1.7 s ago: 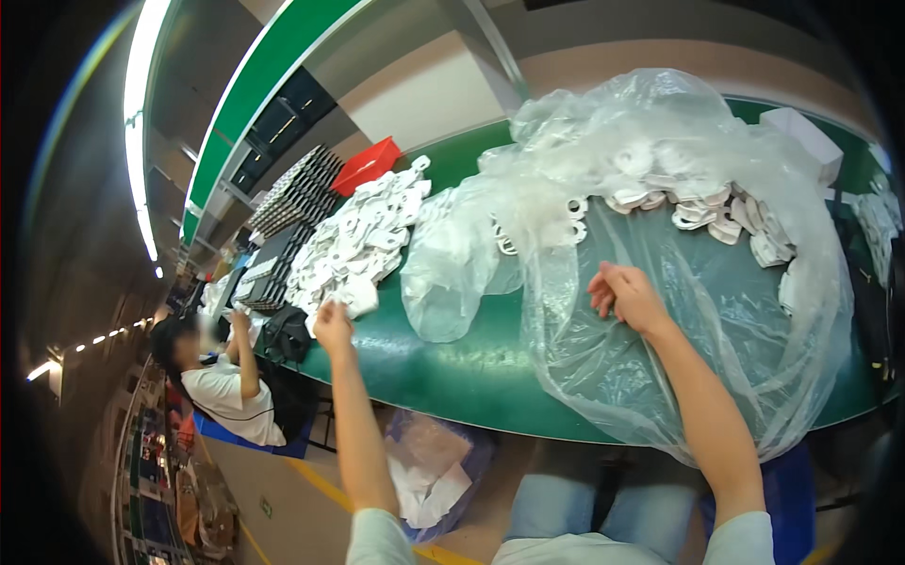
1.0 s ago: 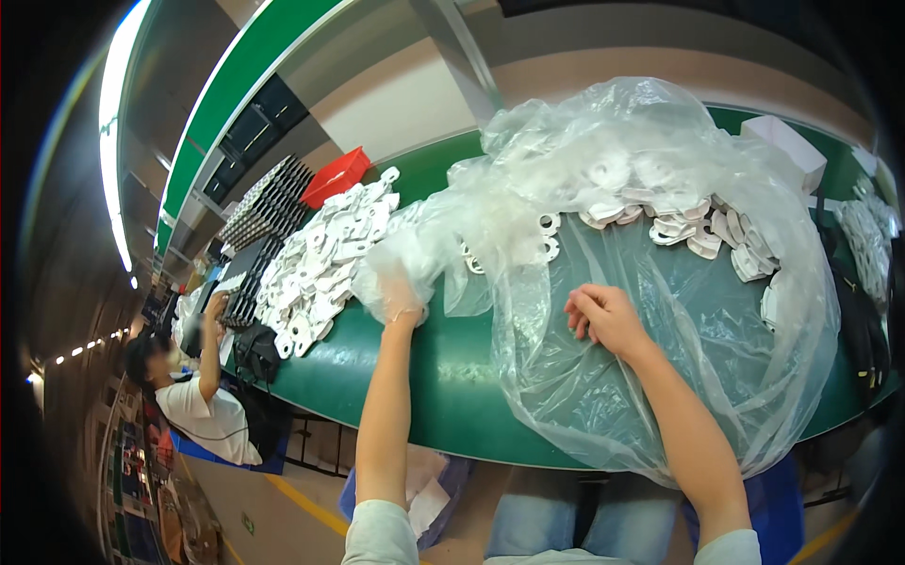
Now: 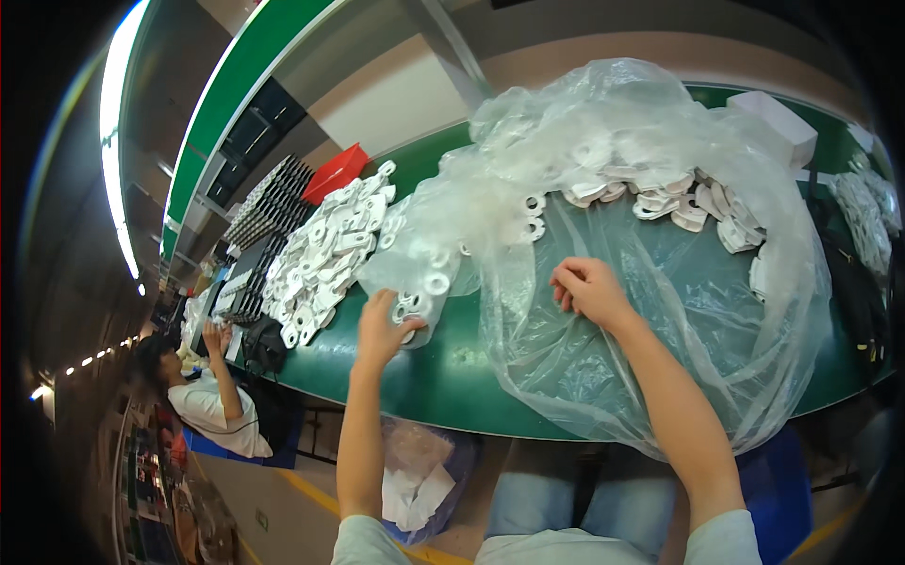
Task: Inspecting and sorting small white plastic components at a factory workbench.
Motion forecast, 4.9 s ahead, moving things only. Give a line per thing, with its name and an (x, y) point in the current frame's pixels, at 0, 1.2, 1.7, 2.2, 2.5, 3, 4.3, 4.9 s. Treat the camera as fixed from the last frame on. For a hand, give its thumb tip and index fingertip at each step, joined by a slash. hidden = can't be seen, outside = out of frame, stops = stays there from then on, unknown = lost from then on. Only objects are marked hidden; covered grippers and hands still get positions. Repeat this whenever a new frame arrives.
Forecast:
white plastic housing: (527, 229) (566, 250) (571, 259) (569, 258) (565, 263) (564, 267) (588, 261) (583, 262)
white plastic disc with hole: hidden (405, 333) (405, 333) (399, 335) (395, 336) (552, 256) (574, 252) (570, 253)
left hand: (418, 319)/(403, 297) (454, 248)/(453, 243) (440, 247)/(442, 246) (415, 311)/(411, 301) (406, 330)/(400, 326) (542, 243)/(538, 241) (459, 254)/(458, 253) (444, 254)/(445, 250)
right hand: (559, 272)/(557, 287) (571, 258)/(567, 251) (573, 265)/(565, 252) (575, 265)/(567, 250) (570, 269)/(563, 253) (565, 271)/(557, 258) (590, 246)/(582, 256) (588, 246)/(578, 258)

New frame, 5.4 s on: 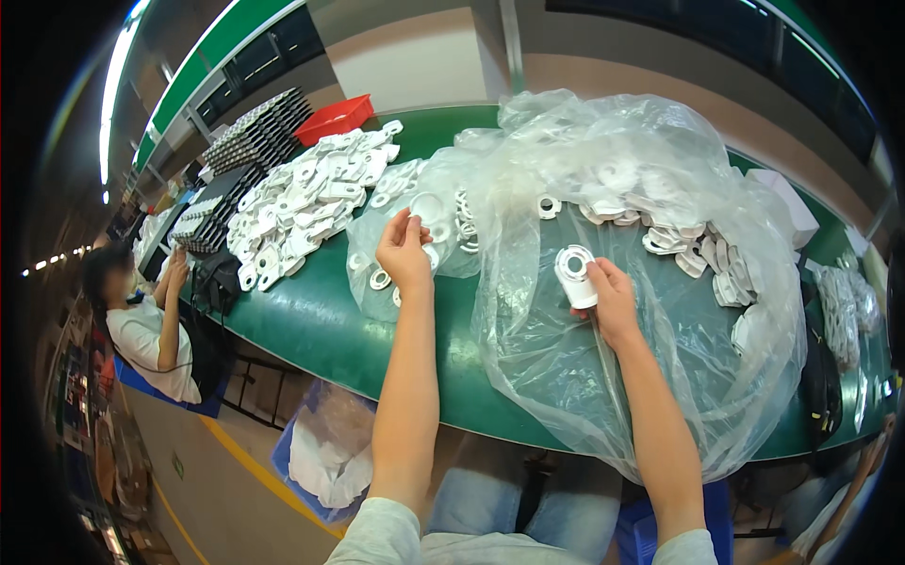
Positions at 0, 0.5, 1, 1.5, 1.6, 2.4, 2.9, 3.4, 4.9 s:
white plastic housing: (577, 275) (561, 282) (558, 283) (570, 278) (567, 278) (565, 284) (559, 290) (560, 296) hidden
white plastic disc with hole: (574, 264) (555, 269) (550, 272) (564, 265) (561, 264) (560, 270) (556, 278) (557, 284) hidden
thin white plastic ring: (426, 210) (546, 260) (549, 270) (564, 265) (561, 264) (560, 269) (557, 274) (557, 281) hidden
left hand: (412, 219)/(409, 210) (533, 255)/(539, 242) (535, 261)/(545, 249) (534, 254)/(541, 245) (540, 258)/(545, 250) (545, 266)/(551, 260) (550, 270)/(558, 257) (555, 273)/(553, 262) (544, 232)/(552, 211)
right hand: (587, 262)/(574, 269) (582, 260)/(561, 275) (560, 276)/(554, 274) (568, 277)/(563, 266) (567, 278)/(562, 268) (563, 272)/(556, 269) (563, 271)/(548, 278) (564, 268)/(554, 289) (564, 277)/(561, 281)

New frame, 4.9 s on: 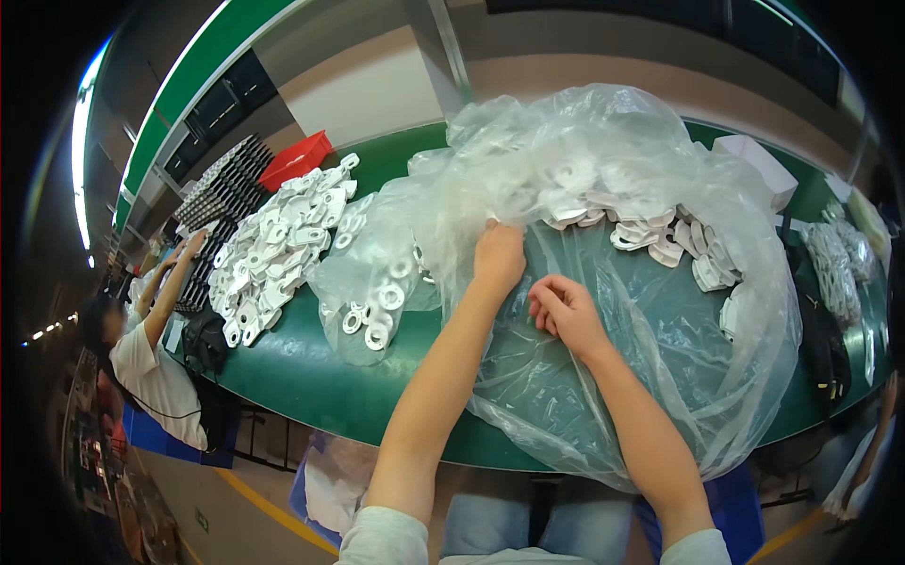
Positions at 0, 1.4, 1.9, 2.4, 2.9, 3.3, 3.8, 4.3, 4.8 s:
white plastic housing: (496, 223) (548, 287) stops
white plastic disc with hole: (376, 338) (543, 276) stops
left hand: (512, 246)/(517, 223) (517, 307)/(536, 280) (512, 328)/(554, 282) (412, 264)/(407, 261) (411, 259)/(410, 255) (411, 273)/(406, 267) (408, 258)/(404, 257) (419, 261)/(414, 262) (418, 257)/(415, 253)
right hand: (535, 292)/(533, 296) (543, 294)/(538, 267) (556, 286)/(542, 268) (559, 276)/(543, 265) stops

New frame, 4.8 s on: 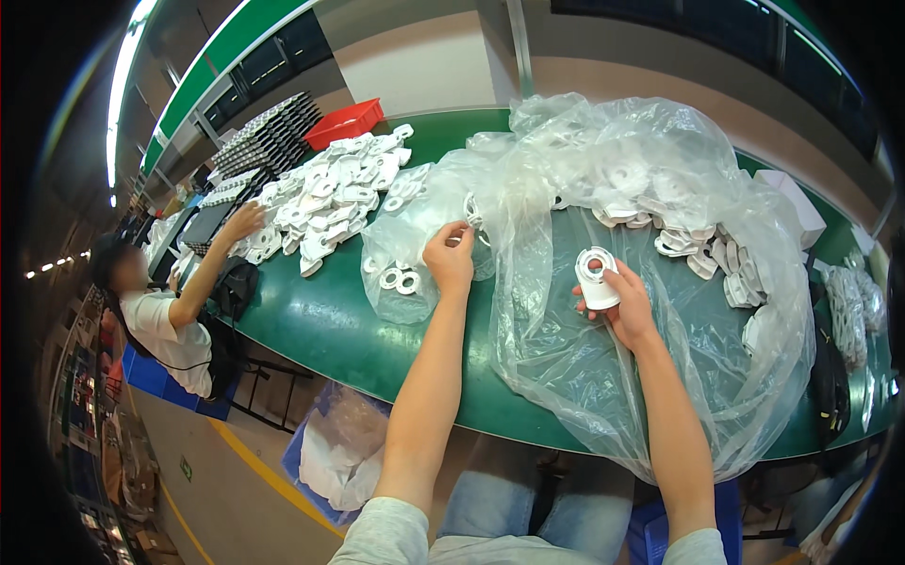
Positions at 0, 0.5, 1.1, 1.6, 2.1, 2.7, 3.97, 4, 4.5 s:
white plastic housing: (598, 278) (599, 279) (599, 279) (596, 281) (586, 287) (581, 292) (578, 297) (578, 297) (584, 289)
white plastic disc with hole: (595, 266) (596, 265) (597, 266) (592, 268) (582, 274) (573, 279) (569, 283) (570, 283) (578, 276)
thin white plastic ring: hidden hidden (465, 215) (431, 216) (549, 273) (555, 275) (567, 281) (567, 281) (578, 275)
left hand: (468, 230)/(465, 227) (467, 218)/(464, 216) (468, 211)/(464, 209) (436, 207)/(432, 204) (547, 261)/(551, 252) (544, 262)/(552, 251) (559, 268)/(569, 258) (559, 268)/(570, 258) (555, 260)/(563, 248)
right hand: (606, 270)/(587, 261) (608, 269)/(590, 261) (609, 269)/(591, 261) (606, 272)/(589, 263) (594, 275)/(578, 269) (595, 263)/(569, 274) (585, 269)/(564, 279) (585, 269)/(564, 279) (581, 289)/(570, 273)

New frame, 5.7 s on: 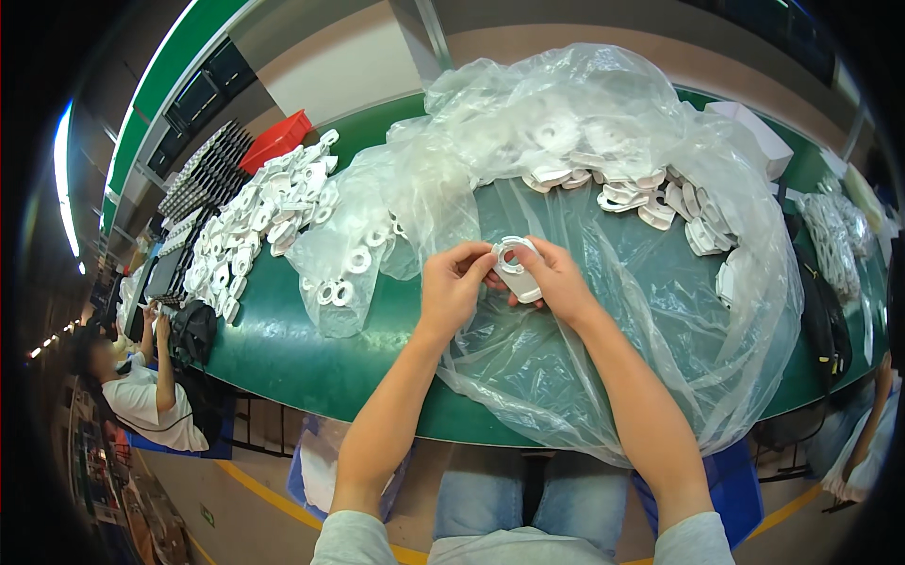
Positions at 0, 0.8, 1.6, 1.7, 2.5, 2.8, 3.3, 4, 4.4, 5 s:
white plastic housing: (519, 270) (513, 282) (226, 300) (213, 284) hidden hidden hidden hidden hidden hidden
white plastic housing: hidden hidden hidden hidden (617, 202) (612, 209) (602, 225) (602, 240) (522, 253) (523, 274)
white plastic disc with hole: hidden hidden hidden hidden hidden hidden (322, 294) (427, 240) (514, 247) (513, 263)
left hand: (493, 258)/(498, 250) (500, 262)/(498, 252) (221, 287)/(214, 285) (226, 281)/(212, 278) (415, 267)/(416, 252) (419, 266)/(420, 253) (313, 297)/(315, 285) (405, 234)/(414, 232) (501, 230)/(503, 230) (479, 236)/(483, 231)
right hand: (514, 251)/(504, 256) (510, 250)/(506, 275) (544, 242)/(529, 268) (544, 244)/(529, 270) (606, 235)/(608, 210) (594, 247)/(590, 213) (586, 250)/(574, 223) (590, 258)/(602, 215) (517, 273)/(522, 205) (516, 274)/(510, 267)

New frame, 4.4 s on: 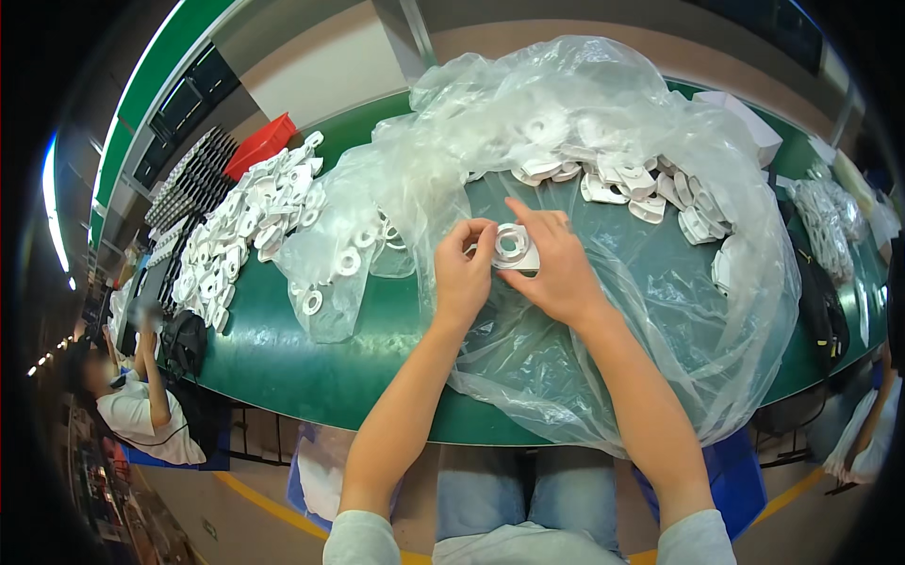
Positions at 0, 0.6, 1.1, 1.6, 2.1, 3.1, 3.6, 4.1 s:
white plastic housing: (518, 249) (519, 269) (523, 263) (524, 262) (524, 263) (513, 276) (516, 269) (521, 257)
white plastic disc with hole: (509, 243) (508, 259) (512, 251) (513, 251) (513, 251) (500, 264) (503, 259) (511, 243)
thin white plastic ring: hidden hidden (390, 233) (379, 217) (373, 211) (494, 263) (500, 258) (510, 243)
left hand: (495, 226)/(497, 226) (473, 232)/(477, 227) (394, 234)/(391, 229) (366, 222)/(368, 219) (360, 222)/(362, 215) (492, 247)/(489, 240) (491, 243)/(489, 235) (481, 237)/(485, 230)
right hand: (513, 269)/(516, 199) (512, 270)/(505, 263) (516, 257)/(509, 255) (517, 255)/(510, 255) (515, 257)/(509, 255) (518, 241)/(499, 266) (509, 272)/(499, 259) (515, 261)/(505, 244)

